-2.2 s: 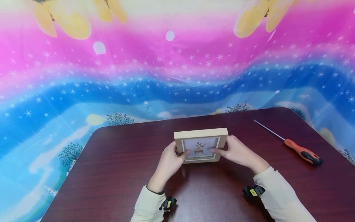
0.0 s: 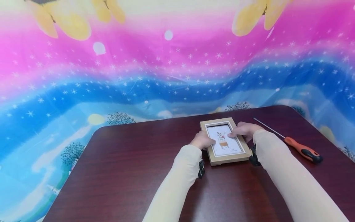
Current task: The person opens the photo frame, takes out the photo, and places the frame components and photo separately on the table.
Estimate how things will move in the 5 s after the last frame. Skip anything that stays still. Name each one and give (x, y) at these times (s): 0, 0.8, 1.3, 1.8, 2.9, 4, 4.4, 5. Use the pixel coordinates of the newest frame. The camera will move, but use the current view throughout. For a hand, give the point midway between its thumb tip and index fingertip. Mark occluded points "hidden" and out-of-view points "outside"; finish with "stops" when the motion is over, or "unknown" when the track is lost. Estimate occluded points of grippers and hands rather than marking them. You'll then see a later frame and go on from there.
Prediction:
light wooden picture frame: (224, 141) (224, 140) (225, 138) (224, 138) (201, 139) (152, 144) (140, 146) (127, 152)
left hand: (214, 141) (213, 140) (215, 140) (212, 141) (186, 134) (138, 142) (126, 145) (113, 151)
right hand: (234, 134) (234, 135) (235, 132) (232, 134) (219, 131) (256, 131) stops

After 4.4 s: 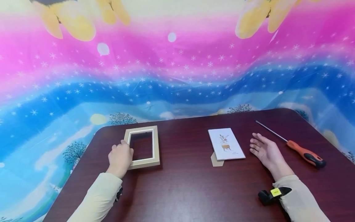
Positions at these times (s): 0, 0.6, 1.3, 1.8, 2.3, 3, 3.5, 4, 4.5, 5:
light wooden picture frame: (141, 147) (129, 153) (125, 154) (123, 155) stops
left hand: (128, 145) (115, 151) (111, 155) (110, 159) (112, 151) (141, 144) (158, 150) (163, 151) stops

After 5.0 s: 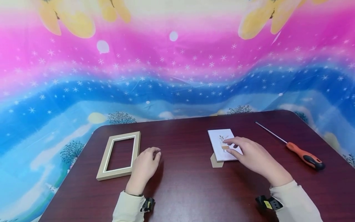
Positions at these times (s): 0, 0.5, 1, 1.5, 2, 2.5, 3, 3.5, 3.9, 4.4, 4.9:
white photo with plant print: (225, 144) (225, 144) (225, 144) (226, 144) (227, 145) (227, 145) (227, 145) (227, 145) (227, 145) (219, 143) (215, 139)
clear plastic cover sheet: (225, 144) (225, 144) (225, 144) (227, 144) (234, 144) (237, 144) (238, 143) (242, 146) stops
right hand: (228, 147) (226, 155) (228, 155) (229, 155) (233, 154) (240, 155) (234, 155) (225, 159) (225, 157) (219, 156) (222, 146)

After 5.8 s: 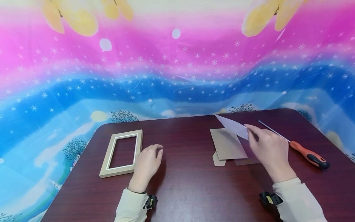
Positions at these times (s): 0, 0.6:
white photo with plant print: (234, 127) (226, 136)
right hand: (250, 128) (240, 145)

